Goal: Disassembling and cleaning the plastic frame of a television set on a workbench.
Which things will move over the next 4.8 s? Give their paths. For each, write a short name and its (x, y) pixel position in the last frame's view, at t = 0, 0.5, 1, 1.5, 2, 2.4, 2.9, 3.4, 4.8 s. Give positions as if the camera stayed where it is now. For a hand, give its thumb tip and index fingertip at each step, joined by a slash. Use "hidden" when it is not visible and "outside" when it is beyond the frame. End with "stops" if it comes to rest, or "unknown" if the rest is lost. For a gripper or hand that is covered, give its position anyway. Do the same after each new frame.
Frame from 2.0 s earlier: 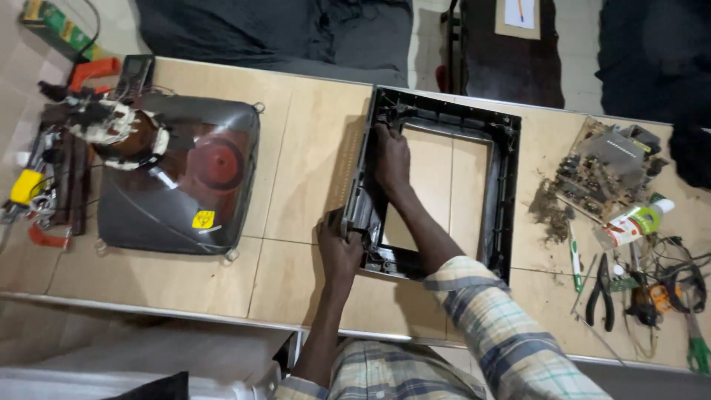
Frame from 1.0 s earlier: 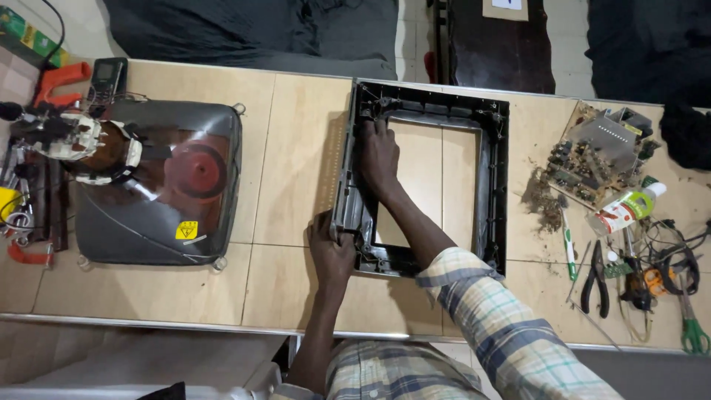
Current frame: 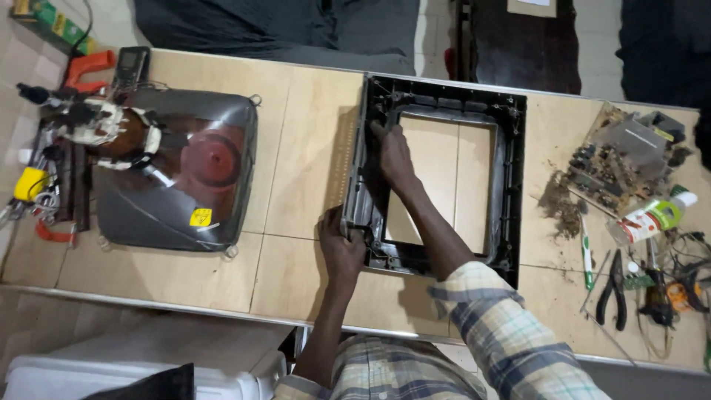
black and silver plastic TV frame: (437, 181) (437, 181) (438, 178) (457, 190) (454, 186) (461, 186) (457, 192) (458, 186) (445, 185)
small dark cleaning cloth: (379, 132) (369, 156) (371, 129) (400, 112) (359, 147) (375, 183) (389, 113) (379, 129) (344, 158)
left hand: (350, 233)/(347, 206) (354, 230)/(348, 208) (357, 227)/(348, 206) (379, 220)/(335, 167) (364, 192)/(365, 127) (369, 193)/(370, 133) (360, 209)/(377, 146) (363, 202)/(367, 139) (354, 189)/(359, 157)
right hand: (380, 137)/(368, 123) (362, 153)/(362, 149) (370, 111)/(368, 105) (394, 125)/(393, 129) (374, 137)/(365, 142) (375, 173)/(369, 165) (385, 117)/(382, 105) (381, 138)/(377, 115) (348, 157)/(350, 159)

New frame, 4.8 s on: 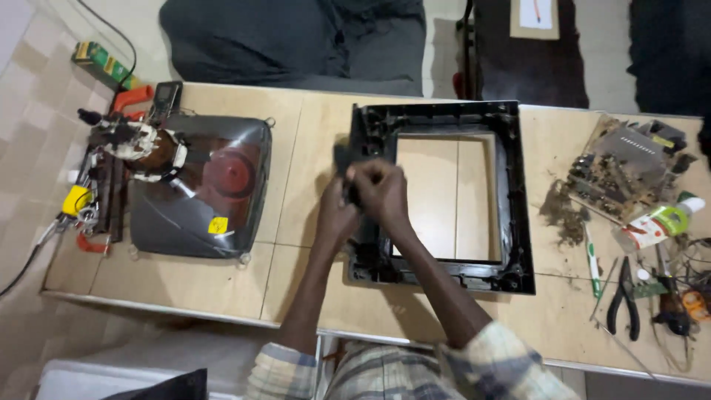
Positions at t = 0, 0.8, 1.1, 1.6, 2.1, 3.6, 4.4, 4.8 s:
black and silver plastic TV frame: (440, 196) (439, 150) (424, 135) (406, 126) (424, 146) (411, 151) (410, 158) (413, 157)
small dark cleaning cloth: (345, 172) (540, 133) (543, 86) (480, 155) (440, 198) (396, 209) (385, 215) (371, 204)
left hand: (356, 201)/(361, 172) (378, 234)/(346, 209) (396, 272)/(399, 259) (353, 142)/(324, 64) (413, 177)/(405, 81) (408, 141)/(418, 74) (408, 146)/(420, 77) (408, 148)/(419, 79)
right hand: (349, 171)/(351, 173) (503, 149)/(514, 124) (528, 117)/(508, 74) (527, 81)/(524, 29) (438, 191)/(441, 178) (396, 202)/(392, 198) (379, 209)/(377, 199) (371, 199)/(374, 200)

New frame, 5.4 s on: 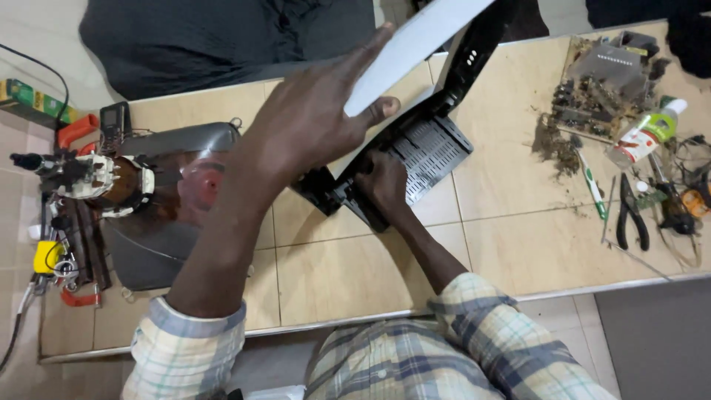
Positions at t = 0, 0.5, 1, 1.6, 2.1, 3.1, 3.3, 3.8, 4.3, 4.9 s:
black and silver plastic TV frame: (398, 120) (397, 123) (402, 107) (398, 112) (385, 99) (388, 110) (388, 109) (388, 111) (391, 106) (365, 99)
small dark cleaning cloth: (362, 169) (369, 171) (401, 155) (422, 172) (425, 134) (407, 143) (408, 142) (407, 141) (432, 164) (410, 171)
left hand: (401, 101)/(389, 22) (389, 106)/(389, 25) (390, 103)/(390, 23) (388, 101)/(388, 21) (370, 83)/(374, 6) (384, 105)/(380, 22) (383, 105)/(383, 20) (387, 104)/(383, 22) (386, 103)/(385, 18) (336, 53)/outside
right hand: (360, 174)/(365, 174) (364, 171)/(367, 171) (398, 143)/(400, 151) (414, 169)/(424, 170) (431, 135)/(425, 130) (402, 132)/(405, 132) (401, 131)/(406, 127) (402, 132)/(404, 123) (435, 168)/(433, 163) (413, 170)/(397, 171)

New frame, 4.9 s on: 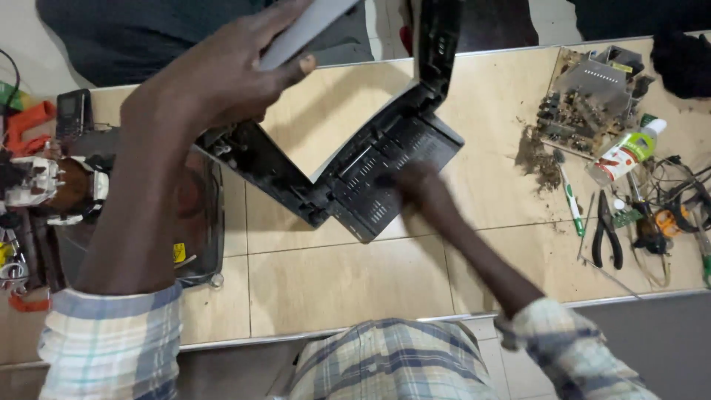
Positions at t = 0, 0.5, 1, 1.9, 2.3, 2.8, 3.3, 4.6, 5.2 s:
black and silver plastic TV frame: (342, 111) (336, 106) (350, 111) (348, 112) (355, 112) (363, 106) (356, 117) (363, 120) (344, 123)
small dark cleaning cloth: (391, 181) (390, 137) (395, 130) (389, 135) (425, 138) (399, 135) (397, 134) (394, 144) (397, 140)
left hand: (309, 61)/outside (291, 51)/outside (314, 57)/outside (323, 62)/outside (333, 70)/outside (343, 78)/(343, 1) (332, 73)/(331, 2) (332, 71)/(342, 0) (299, 74)/(292, 16)
right hand: (394, 181)/(378, 180) (388, 137)/(392, 142) (398, 123)/(395, 132) (396, 146)/(380, 129) (433, 128)/(418, 126) (393, 130)/(401, 145) (389, 140)/(399, 135) (388, 151)/(396, 147) (416, 125)/(425, 133)

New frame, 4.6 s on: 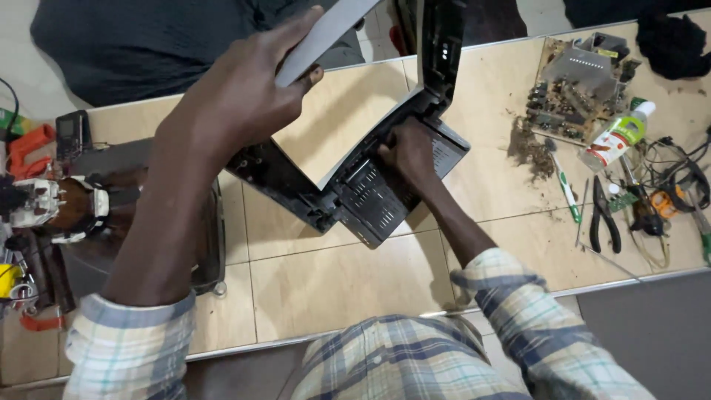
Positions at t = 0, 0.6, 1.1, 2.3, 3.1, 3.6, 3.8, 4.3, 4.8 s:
black and silver plastic TV frame: (350, 120) (333, 125) (335, 139) (337, 158) (342, 169) (347, 184) stops
small dark cleaning cloth: (388, 142) (389, 138) (378, 165) (389, 181) (397, 175) (426, 156) (399, 181) (407, 176) (405, 159)
left hand: (316, 74)/(321, 7) (285, 79)/(275, 25) (266, 119)/(252, 89) (263, 171)/(242, 146) (279, 206)/(250, 167) (284, 225)/(255, 186) (285, 228)/(255, 187) stops
right hand: (382, 149)/(390, 146) (407, 122)/(416, 129) (382, 169)/(381, 165) (402, 171)/(402, 157) (396, 186)/(400, 182) (433, 171)/(435, 154) (405, 195)/(398, 181) (422, 188)/(412, 182) (415, 155)/(409, 152)

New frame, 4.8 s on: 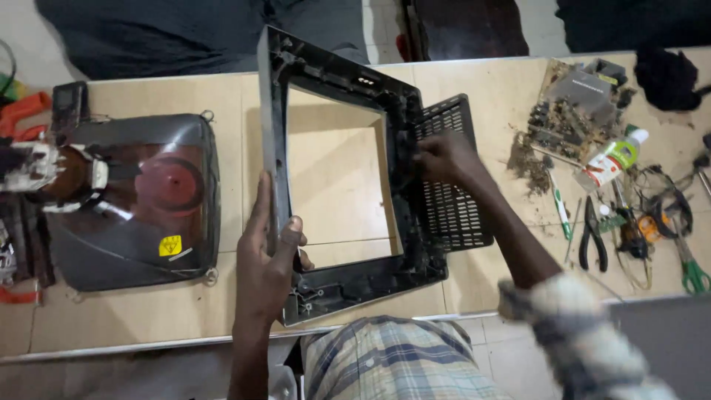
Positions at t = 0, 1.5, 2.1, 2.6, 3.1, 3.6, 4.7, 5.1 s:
black and silver plastic TV frame: (352, 178) (347, 166) (351, 165) (386, 144) (447, 123) (463, 125) (469, 124) (482, 122)
small dark cleaning cloth: (409, 161) (394, 135) (394, 149) (397, 86) (419, 98) (440, 110) (402, 85) (396, 119)
left hand: (292, 215)/(260, 170) (303, 217)/(264, 172) (307, 206)/(265, 161) (383, 183)/(357, 89) (443, 208)/(447, 96) (454, 204)/(444, 97) (450, 202)/(443, 99) (466, 192)/(458, 91)
right hand: (419, 158)/(413, 154) (400, 171)/(385, 136) (390, 161)/(386, 147) (406, 102)/(394, 68) (392, 109)/(403, 120) (439, 100)/(435, 100) (408, 96)/(400, 87) (397, 126)/(394, 110)

